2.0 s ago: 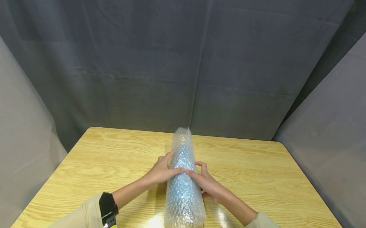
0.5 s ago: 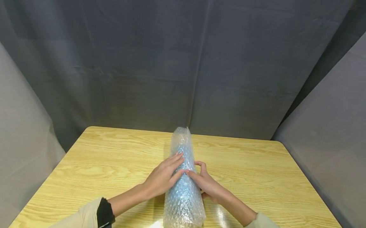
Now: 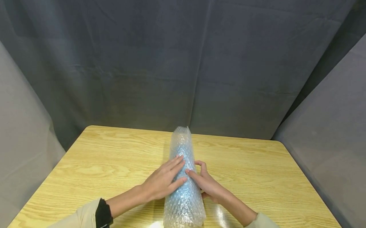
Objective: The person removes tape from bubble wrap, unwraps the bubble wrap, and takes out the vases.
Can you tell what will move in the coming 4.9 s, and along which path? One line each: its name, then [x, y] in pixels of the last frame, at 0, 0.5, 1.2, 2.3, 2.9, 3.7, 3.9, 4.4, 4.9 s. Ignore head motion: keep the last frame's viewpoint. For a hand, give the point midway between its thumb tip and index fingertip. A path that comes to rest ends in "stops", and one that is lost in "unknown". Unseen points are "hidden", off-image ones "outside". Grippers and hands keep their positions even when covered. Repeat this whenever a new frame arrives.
right hand: [196, 163] [196, 165] [193, 176] [194, 178] [192, 180] [193, 176] stops

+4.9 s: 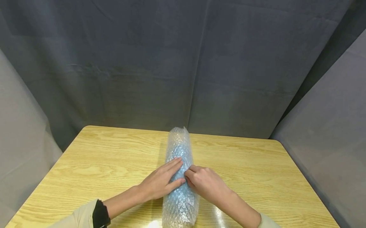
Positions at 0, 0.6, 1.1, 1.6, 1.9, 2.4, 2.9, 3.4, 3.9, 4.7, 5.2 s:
right hand: [192, 177] [193, 175] [191, 174] [191, 173] [192, 173] [192, 173] [194, 168] [193, 163] [193, 157] [193, 151] [191, 147]

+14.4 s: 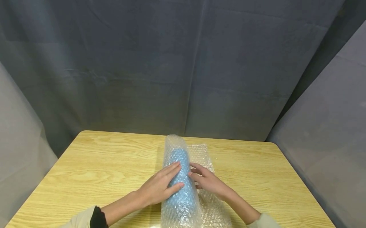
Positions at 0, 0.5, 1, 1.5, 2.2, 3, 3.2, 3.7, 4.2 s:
blue cylindrical vase: [180, 181] [180, 181] [178, 181] [175, 181] [172, 181] [172, 182] [171, 181] [169, 181] hidden
left hand: [187, 172] [187, 172] [185, 172] [180, 171] [172, 171] [176, 168] [176, 168] [172, 168] unknown
right hand: [194, 166] [193, 167] [191, 166] [187, 165] [183, 165] [185, 165] [184, 165] [181, 164] unknown

